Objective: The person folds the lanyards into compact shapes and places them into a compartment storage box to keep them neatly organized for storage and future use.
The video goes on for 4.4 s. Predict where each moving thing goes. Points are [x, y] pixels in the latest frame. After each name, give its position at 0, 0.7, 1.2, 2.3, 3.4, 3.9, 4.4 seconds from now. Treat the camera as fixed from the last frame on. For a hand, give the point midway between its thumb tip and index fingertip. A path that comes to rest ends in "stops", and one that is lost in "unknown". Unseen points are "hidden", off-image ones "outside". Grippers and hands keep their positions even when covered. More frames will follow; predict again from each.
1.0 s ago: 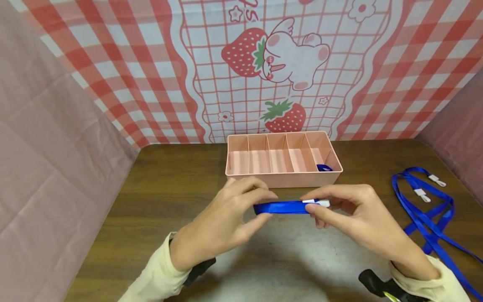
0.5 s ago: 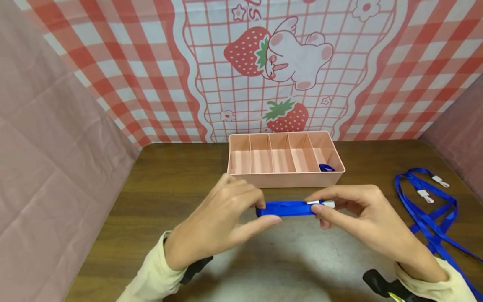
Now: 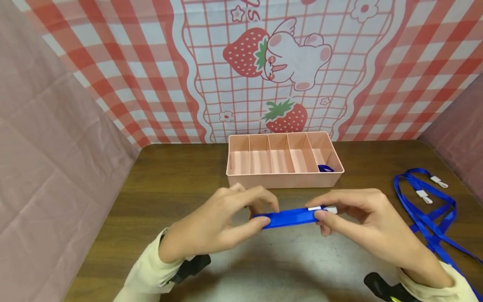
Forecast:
blue lanyard with white clip: [293, 217] [289, 232] [286, 217] [284, 213] [293, 212] [293, 214] [303, 183]
left hand: [278, 217] [271, 247] [281, 225] [287, 216] [293, 212] [287, 215] [276, 189]
right hand: [319, 209] [308, 223] [298, 215] [298, 213] [309, 206] [314, 218] [321, 186]

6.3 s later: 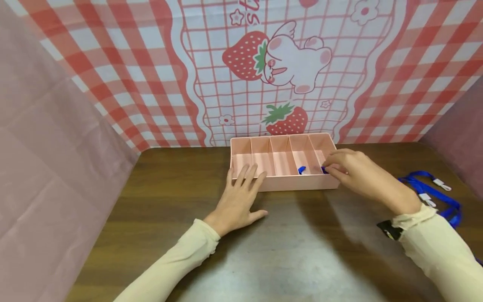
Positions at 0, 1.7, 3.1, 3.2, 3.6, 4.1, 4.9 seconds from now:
blue lanyard with white clip: [423, 195] [415, 219] [354, 236] [350, 237] [354, 233] [367, 231] [368, 217]
left hand: [271, 192] [269, 194] [365, 191] [363, 189] [347, 178] [347, 185] [292, 205]
right hand: [328, 168] [425, 186] [367, 180] [365, 178] [344, 192] [357, 195] [351, 215]

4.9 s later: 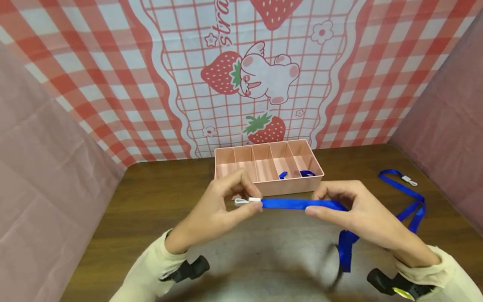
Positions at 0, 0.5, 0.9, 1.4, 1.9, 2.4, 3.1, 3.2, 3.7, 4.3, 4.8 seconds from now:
blue lanyard with white clip: [321, 206] [288, 212] [268, 208] [259, 206] [251, 203] [249, 203] [239, 205] [238, 207] [239, 216] [244, 229] [251, 236]
left hand: [263, 202] [219, 204] [185, 206] [162, 208] [157, 203] [150, 206] [141, 212] [141, 211] [137, 217] [170, 217] [193, 221]
right hand: [316, 209] [318, 215] [328, 208] [345, 199] [350, 200] [353, 194] [346, 198] [345, 200] [345, 205] [336, 213] [325, 218]

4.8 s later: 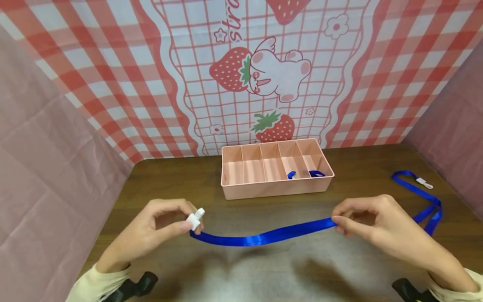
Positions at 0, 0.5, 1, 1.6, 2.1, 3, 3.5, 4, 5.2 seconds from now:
blue lanyard with white clip: [260, 239] [270, 245] [256, 228] [265, 226] [271, 226] [246, 207] [236, 208] [229, 206] [214, 200]
left hand: [200, 222] [236, 196] [254, 187] [241, 181] [241, 180] [214, 184] [188, 186] [166, 188] [110, 189]
right hand: [337, 221] [313, 209] [257, 205] [256, 201] [255, 203] [265, 220] [274, 227] [288, 222] [324, 208]

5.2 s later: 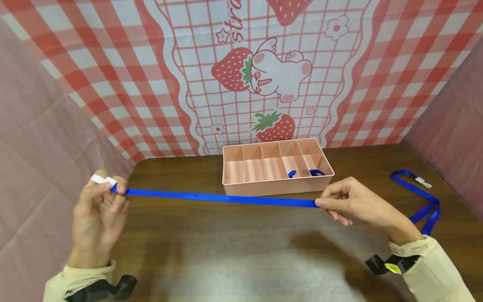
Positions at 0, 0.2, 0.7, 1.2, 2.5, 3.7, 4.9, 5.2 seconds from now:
blue lanyard with white clip: [217, 198] [220, 194] [225, 193] [228, 194] [252, 230] [258, 207] [264, 210] [267, 208]
left hand: [115, 186] [115, 182] [131, 175] [133, 177] [236, 191] [275, 194] [276, 210] [274, 209]
right hand: [324, 206] [326, 203] [331, 198] [333, 198] [299, 211] [283, 201] [283, 212] [290, 209]

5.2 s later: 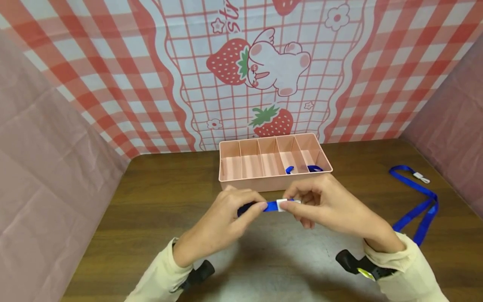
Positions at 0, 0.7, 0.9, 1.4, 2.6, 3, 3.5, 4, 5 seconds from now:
blue lanyard with white clip: [264, 206] [268, 204] [270, 199] [270, 191] [274, 212] [276, 208] [265, 207] [261, 218] [257, 218]
left hand: [272, 208] [261, 206] [257, 203] [246, 194] [241, 237] [246, 227] [254, 208] [266, 216] [261, 215]
right hand: [288, 208] [302, 205] [308, 200] [316, 192] [323, 194] [320, 196] [299, 204] [277, 213] [273, 218]

